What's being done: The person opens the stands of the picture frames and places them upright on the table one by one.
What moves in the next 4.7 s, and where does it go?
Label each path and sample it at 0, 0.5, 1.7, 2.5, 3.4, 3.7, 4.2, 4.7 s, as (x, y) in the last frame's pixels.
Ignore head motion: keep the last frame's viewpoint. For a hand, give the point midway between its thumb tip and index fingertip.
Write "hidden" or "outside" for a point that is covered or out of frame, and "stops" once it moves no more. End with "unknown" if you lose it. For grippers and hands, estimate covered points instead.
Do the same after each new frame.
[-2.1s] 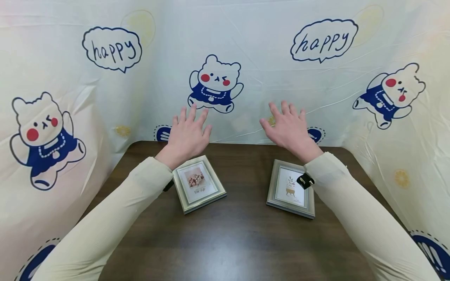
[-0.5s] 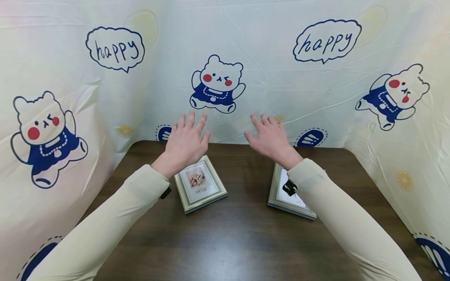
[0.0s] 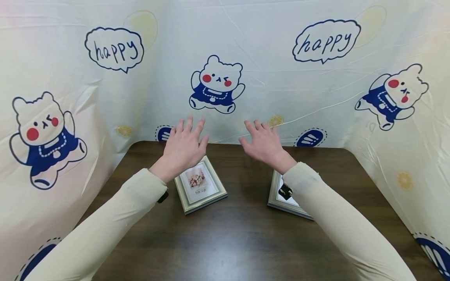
left hand: (198, 128) (195, 133) (180, 158) (172, 186) (179, 202) stops
right hand: (236, 129) (231, 135) (220, 154) (212, 159) (205, 165) stops

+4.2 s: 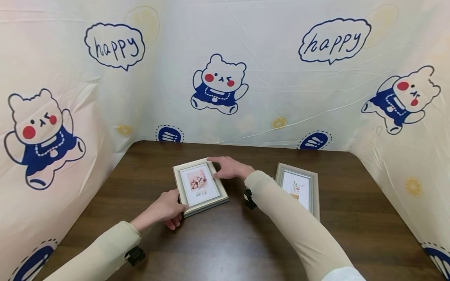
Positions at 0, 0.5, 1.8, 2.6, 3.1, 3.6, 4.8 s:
left hand: (178, 206) (179, 206) (178, 206) (179, 203) (180, 202) (182, 204) (179, 193)
right hand: (203, 167) (205, 170) (206, 175) (207, 176) (208, 175) (209, 175) (211, 171)

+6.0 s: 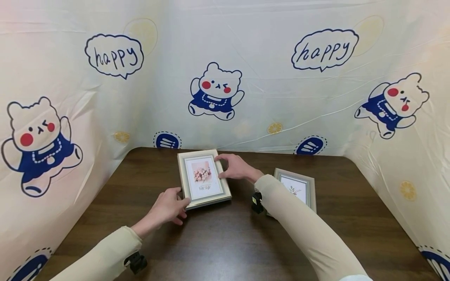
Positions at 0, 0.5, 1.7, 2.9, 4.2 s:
cream picture frame with pink flower print: (204, 179) (204, 177) (203, 173) (203, 170) (204, 167)
left hand: (182, 198) (182, 197) (179, 192) (179, 188) (181, 185)

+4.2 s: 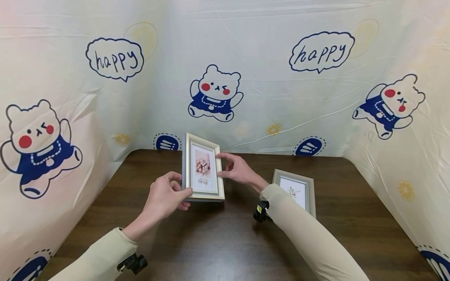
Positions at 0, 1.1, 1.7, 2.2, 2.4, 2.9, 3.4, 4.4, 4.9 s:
left hand: (181, 186) (183, 187) (184, 187) (186, 188) (187, 188) (189, 189) (192, 190) (200, 190) (186, 173)
right hand: (210, 166) (197, 145) (190, 145) (190, 144) (190, 144) (191, 145) (193, 146) (199, 147) (202, 148)

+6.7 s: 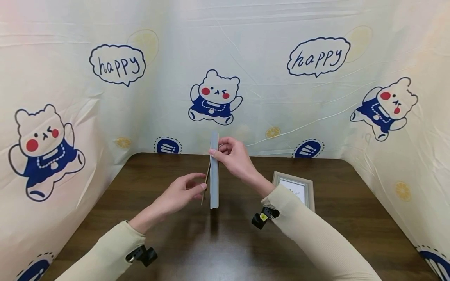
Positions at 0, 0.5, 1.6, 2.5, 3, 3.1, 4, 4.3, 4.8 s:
left hand: (199, 181) (198, 182) (192, 178) (189, 174) (189, 174) (189, 174) (191, 171) (196, 175) (206, 188)

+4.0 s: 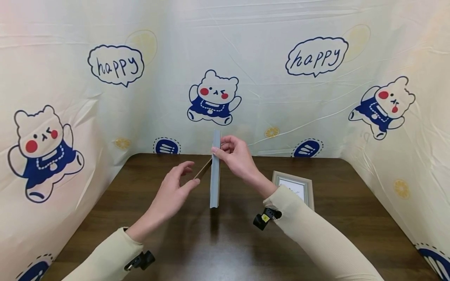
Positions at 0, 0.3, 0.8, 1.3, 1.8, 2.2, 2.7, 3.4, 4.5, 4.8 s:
left hand: (190, 171) (196, 175) (205, 188) (210, 188) (211, 186) (209, 184) (208, 185) (206, 187) stops

